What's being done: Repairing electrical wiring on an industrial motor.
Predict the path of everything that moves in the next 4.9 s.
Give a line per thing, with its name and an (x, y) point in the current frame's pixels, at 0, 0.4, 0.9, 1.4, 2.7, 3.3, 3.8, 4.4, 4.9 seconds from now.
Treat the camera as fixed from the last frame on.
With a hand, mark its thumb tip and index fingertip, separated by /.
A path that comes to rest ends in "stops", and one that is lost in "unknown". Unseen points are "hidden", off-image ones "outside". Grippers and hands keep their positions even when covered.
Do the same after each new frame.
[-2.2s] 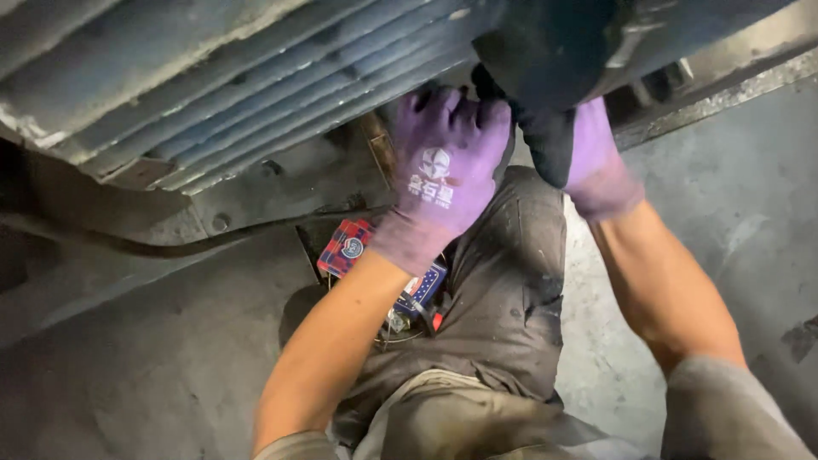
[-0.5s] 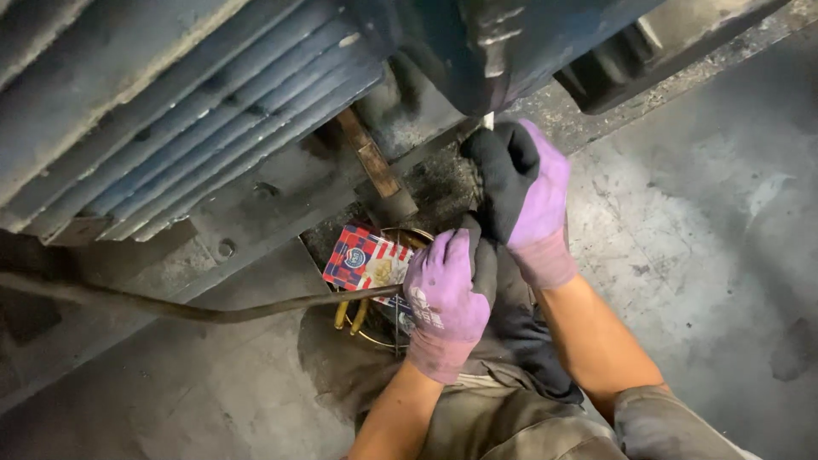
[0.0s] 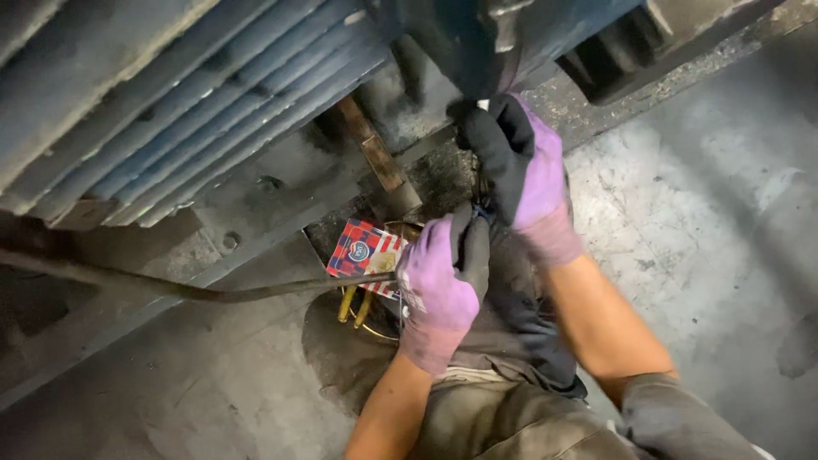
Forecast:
black power cable with white-sleeved wire ends: (262, 294) (254, 300) (251, 291) (258, 294) (255, 286) (246, 264) (249, 235) (258, 243) (253, 246)
left hand: (476, 236)/(454, 214) (479, 241)/(453, 221) (474, 247)/(451, 222) (495, 263)/(473, 230) (446, 227)/(452, 215) (426, 220)/(432, 203) (467, 179)/(458, 164) (474, 187)/(474, 191) (500, 202)/(487, 142)
right hand: (475, 135)/(469, 122) (473, 161)/(458, 179) (482, 135)/(461, 153) (503, 94)/(483, 85) (621, 191)/(525, 136) (495, 147)/(473, 133) (498, 164)/(500, 136) (569, 107)/(536, 127) (550, 140)/(551, 141)

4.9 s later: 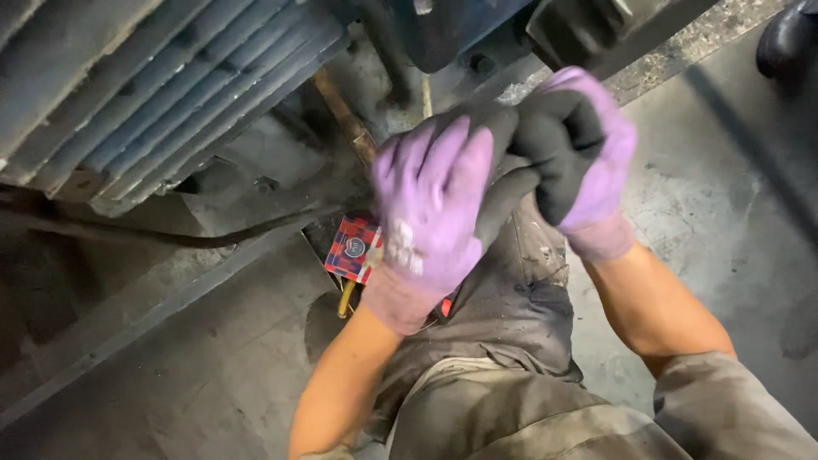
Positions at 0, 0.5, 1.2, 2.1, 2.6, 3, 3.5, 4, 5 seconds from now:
black power cable with white-sleeved wire ends: (249, 233) (254, 238) (246, 235) (229, 211) (229, 234) (225, 227) (232, 221) (232, 194) (252, 222)
short white motor lead wire: hidden hidden hidden hidden hidden (479, 53) (490, 58) (489, 72) (478, 83)
left hand: (484, 187)/(464, 127) (477, 183)/(474, 141) (486, 195)/(487, 156) (435, 193)/(429, 154) (452, 182)/(457, 139) (418, 159)/(447, 113) (412, 145)/(436, 100) (442, 123)/(448, 76) (467, 108)/(450, 69)
right hand: (524, 121)/(527, 124) (545, 93)/(531, 117) (512, 166)/(527, 140) (461, 99)/(457, 89) (452, 76)/(446, 34) (489, 70)/(491, 78) (512, 86)/(522, 75) (504, 113)/(508, 90) (499, 136)/(500, 94)

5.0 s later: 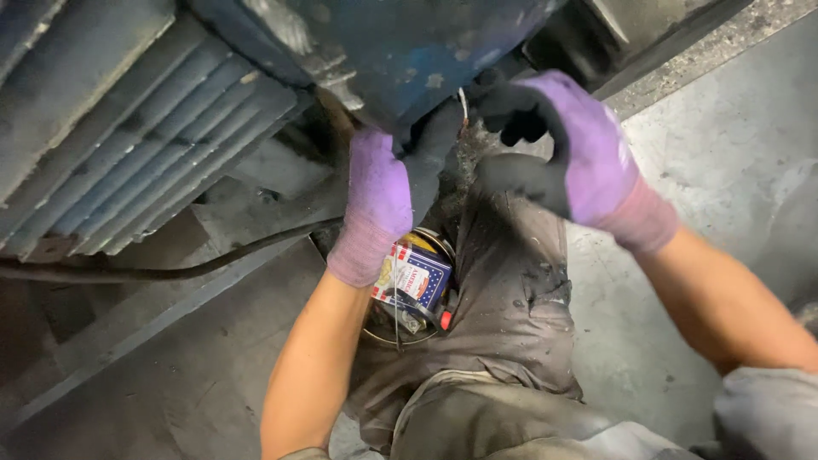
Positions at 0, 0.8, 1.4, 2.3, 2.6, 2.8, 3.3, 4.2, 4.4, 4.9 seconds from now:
black power cable with white-sleeved wire ends: (230, 256) (225, 261) (229, 266) (249, 248) (250, 244) (248, 246) (249, 244) (230, 256) (207, 261) (232, 245)
short white motor lead wire: (464, 106) (503, 78) (477, 96) (501, 86) (502, 83) (504, 83) (506, 79) (504, 99) (489, 106) hidden
left hand: (452, 132)/(435, 91) (411, 149)/(413, 130) (453, 141)/(442, 87) (449, 140)/(490, 99) (447, 130)/(494, 89) (447, 126)/(494, 86) (469, 133)/(503, 98) (441, 113)/(500, 48) (448, 111)/(498, 48) (490, 98)/(509, 80)
right hand: (481, 168)/(480, 127) (528, 88)/(546, 79) (504, 137)/(510, 120) (526, 128)/(523, 122) (526, 119)/(521, 119) (526, 122)/(528, 127) (522, 106)/(529, 134) (531, 111)/(529, 125) (511, 127)/(516, 121) (516, 110)/(513, 123)

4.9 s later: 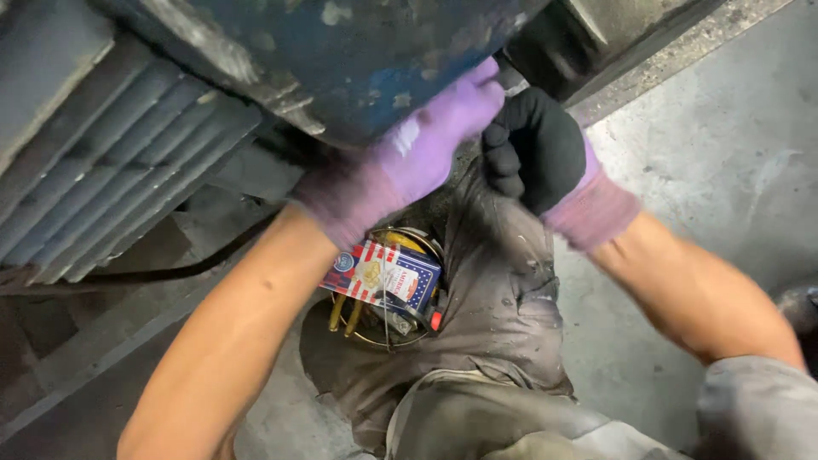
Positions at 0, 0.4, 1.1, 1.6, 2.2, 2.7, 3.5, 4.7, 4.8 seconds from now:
black power cable with white-sleeved wire ends: (211, 262) (219, 268) (229, 248) (218, 266) (219, 268) (226, 263) (220, 258) (223, 270) (215, 266)
left hand: (476, 100)/(496, 80) (462, 109)/(487, 81) (479, 88)/(478, 69) (456, 126)/(490, 96) (456, 119)/(491, 90) (447, 122)/(492, 90) (426, 122)/(484, 91) (415, 131)/(463, 81) (408, 140)/(457, 85)
right hand: (503, 111)/(501, 125) (488, 146)/(521, 81) (491, 117)/(486, 130) (492, 89)/(498, 94) (498, 104)/(501, 118) (468, 133)/(490, 124) (480, 137)/(485, 122) (480, 144)/(480, 116) (476, 135)/(483, 134)

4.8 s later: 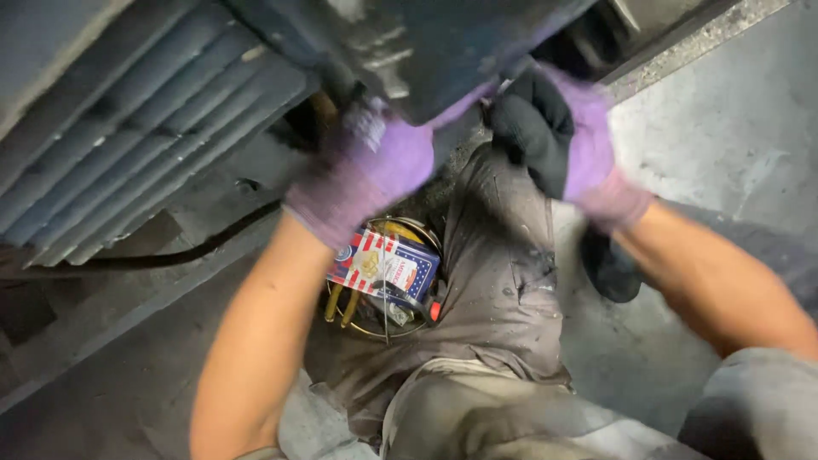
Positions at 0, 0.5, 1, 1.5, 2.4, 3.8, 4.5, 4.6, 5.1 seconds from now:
black power cable with white-sleeved wire ends: (220, 239) (217, 250) (230, 260) (224, 261) (212, 249) (224, 288) (237, 295) stops
left hand: (421, 122)/(475, 67) (436, 167)/(441, 120) (464, 199)/(446, 160) (464, 197)/(423, 173) (431, 186)/(419, 140) (446, 230)/(431, 202) (456, 239)/(438, 198) (459, 230)/(448, 205) (454, 242)/(432, 211)
right hand: (497, 115)/(503, 114) (493, 131)/(489, 140) (488, 126)/(474, 107) (477, 113)/(449, 90) (456, 117)/(441, 88) (501, 86)/(449, 88) (459, 97)/(443, 107) (499, 123)/(467, 111) (462, 175)/(459, 158)

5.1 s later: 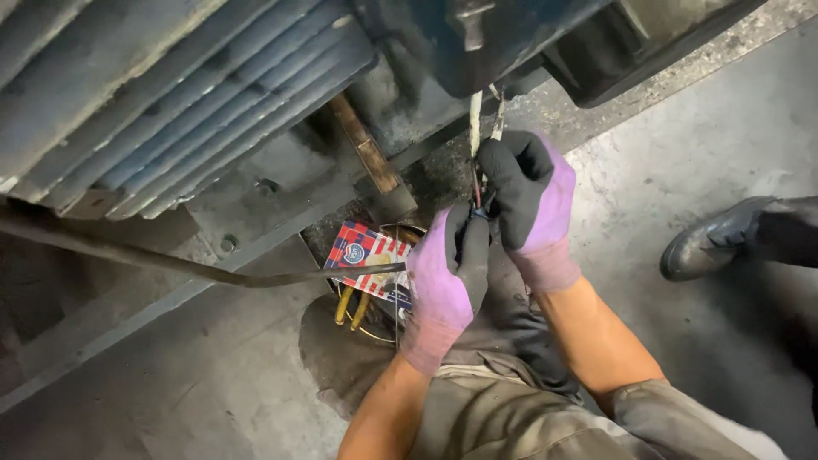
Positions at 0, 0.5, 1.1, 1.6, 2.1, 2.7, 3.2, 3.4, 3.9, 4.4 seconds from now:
black power cable with white-sleeved wire ends: (262, 281) (262, 284) (269, 280) (267, 279) (267, 289) (265, 288) (270, 273) (273, 277) (258, 275) (246, 272)
left hand: (475, 234)/(455, 203) (480, 243)/(463, 212) (479, 225)/(467, 205) (474, 231)/(465, 214) (471, 244)/(450, 211) (463, 236)/(452, 213) (467, 236)/(459, 216) (462, 242)/(459, 222) (461, 237)/(458, 225) (449, 190)/(424, 166)
right hand: (486, 169)/(483, 153) (497, 134)/(492, 135) (490, 134)/(472, 145) (507, 119)/(484, 111) (489, 133)/(483, 115) (457, 196)/(462, 171) (488, 133)/(467, 146) (490, 126)/(471, 132) (460, 123)/(452, 111) (469, 136)/(464, 134)

